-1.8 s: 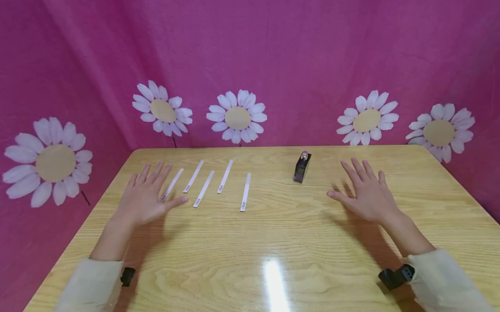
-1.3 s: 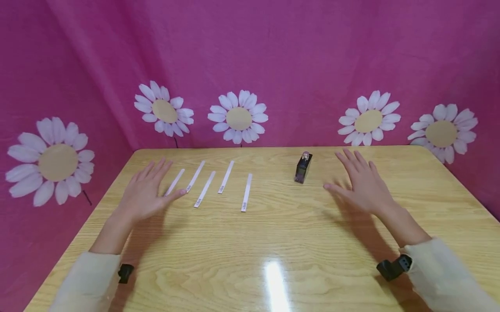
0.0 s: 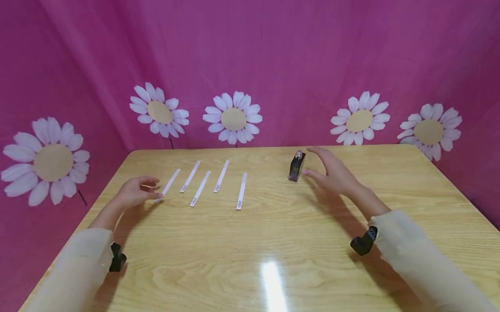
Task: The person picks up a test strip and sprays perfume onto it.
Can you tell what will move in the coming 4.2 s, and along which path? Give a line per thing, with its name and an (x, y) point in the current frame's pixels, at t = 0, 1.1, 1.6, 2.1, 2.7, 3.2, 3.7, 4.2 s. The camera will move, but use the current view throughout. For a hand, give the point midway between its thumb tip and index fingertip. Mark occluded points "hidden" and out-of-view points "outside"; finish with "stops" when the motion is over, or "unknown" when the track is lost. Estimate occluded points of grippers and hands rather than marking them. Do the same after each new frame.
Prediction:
dark glass perfume bottle: (296, 166) (296, 166) (297, 167) (298, 166) (307, 162) (309, 165) (299, 168) (294, 170)
white paper test strip: (169, 185) (171, 183) (171, 183) (171, 185) (174, 174) (181, 171) (189, 171) (199, 172)
left hand: (169, 187) (170, 194) (170, 194) (170, 194) (174, 183) (183, 181) (192, 183) (201, 184)
right hand: (306, 160) (297, 162) (295, 161) (297, 161) (304, 155) (308, 153) (295, 159) (289, 160)

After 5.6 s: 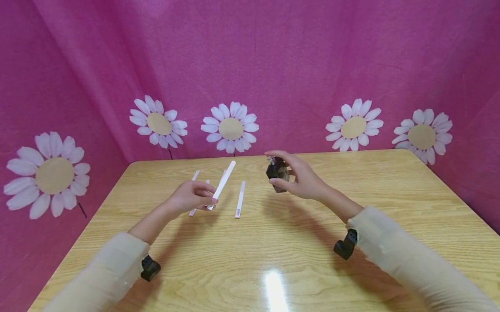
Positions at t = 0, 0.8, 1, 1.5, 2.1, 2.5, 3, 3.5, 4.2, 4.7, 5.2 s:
dark glass perfume bottle: (278, 174) (274, 178) (274, 178) (280, 177) (295, 176) (307, 177) (315, 177) (319, 181) (321, 182) (322, 182) (324, 180)
white paper test strip: (223, 183) (230, 187) (230, 188) (227, 189) (215, 186) (204, 186) (186, 189) (174, 192) (170, 197) stops
left hand: (221, 195) (228, 198) (228, 199) (226, 199) (215, 198) (204, 196) (189, 198) (178, 202) (175, 198) (188, 193) (191, 194)
right hand: (271, 167) (264, 172) (265, 172) (270, 170) (286, 169) (297, 169) (305, 170) (310, 173) (311, 174) (312, 174) (315, 172)

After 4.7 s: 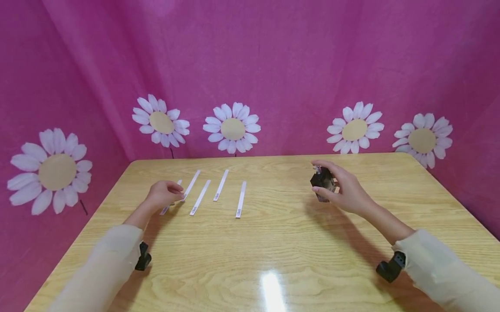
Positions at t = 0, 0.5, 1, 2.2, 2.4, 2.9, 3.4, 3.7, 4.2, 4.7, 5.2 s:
dark glass perfume bottle: (323, 183) (326, 182) (325, 183) (314, 185) (309, 185) (301, 183) (297, 182) (297, 182) (295, 183) (291, 181) (283, 181)
white paper test strip: (191, 185) (194, 182) (191, 182) (206, 183) (209, 183) (214, 184) (223, 187) (227, 189) (232, 191) stops
left hand: (189, 192) (192, 193) (192, 193) (206, 192) (210, 193) (217, 195) (223, 197) (227, 198) (230, 200) stops
right hand: (314, 175) (317, 174) (316, 175) (306, 178) (300, 178) (292, 177) (288, 177) (288, 176) (285, 176) (281, 175) (274, 176)

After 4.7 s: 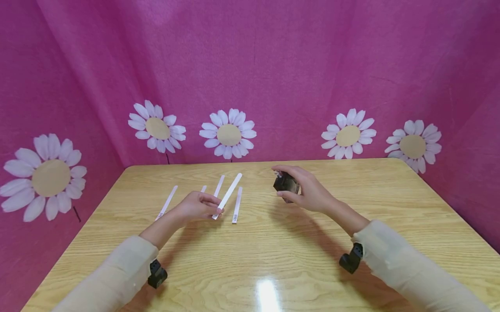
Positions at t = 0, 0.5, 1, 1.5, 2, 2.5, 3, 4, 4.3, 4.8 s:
dark glass perfume bottle: (287, 185) (279, 186) (278, 185) (280, 190) (295, 189) (315, 191) (323, 193) (321, 193) stops
white paper test strip: (227, 195) (230, 196) (232, 194) (229, 194) (219, 194) (199, 193) (190, 190) stops
white paper test strip: (203, 189) (203, 189) (203, 189) (203, 189) (203, 189) (203, 189) (203, 189) (203, 189) (203, 189) (199, 200)
left hand: (227, 205) (229, 206) (231, 205) (228, 204) (219, 204) (202, 201) (195, 198) (192, 202) (197, 209) (199, 211)
right hand: (277, 180) (270, 180) (268, 180) (270, 184) (284, 183) (305, 183) (313, 185) (312, 186) stops

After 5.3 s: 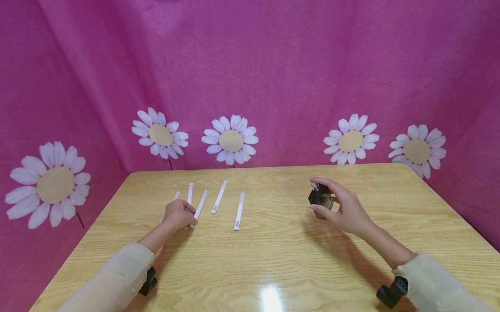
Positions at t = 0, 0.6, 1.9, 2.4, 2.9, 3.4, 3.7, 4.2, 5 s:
dark glass perfume bottle: (321, 199) (319, 199) (308, 199) (301, 197) (294, 194) (284, 194) (280, 195) (279, 199) (295, 199)
white paper test strip: (200, 206) (203, 206) (211, 206) (218, 205) (223, 203) (224, 205) (223, 206) (221, 206) (201, 207)
left hand: (201, 216) (203, 215) (213, 212) (221, 211) (225, 211) (227, 211) (227, 212) (226, 212) (209, 217)
right hand: (312, 192) (310, 192) (300, 192) (294, 189) (286, 187) (274, 188) (270, 189) (269, 192) (285, 191)

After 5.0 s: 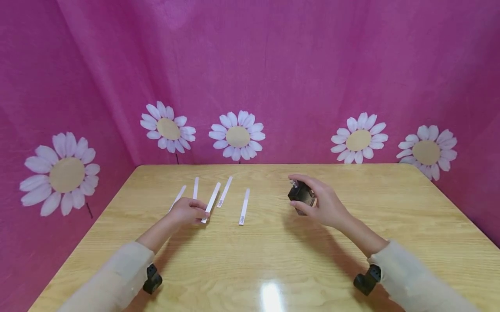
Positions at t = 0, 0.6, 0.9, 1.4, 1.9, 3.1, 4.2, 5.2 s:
dark glass perfume bottle: (302, 197) (314, 198) (319, 198) (320, 198) (329, 199) (322, 206) (322, 208) (315, 207)
white paper test strip: (212, 201) (206, 207) (200, 221) stops
white paper test strip: (225, 192) (225, 192) (225, 192) (225, 192) (227, 190) (229, 191) (233, 189) (243, 201)
left hand: (214, 212) (206, 215) (207, 211) (223, 202) (227, 201) (223, 202) (228, 198) (235, 208)
right hand: (291, 189) (305, 189) (309, 189) (311, 189) (319, 190) (311, 201) (311, 203) (304, 201)

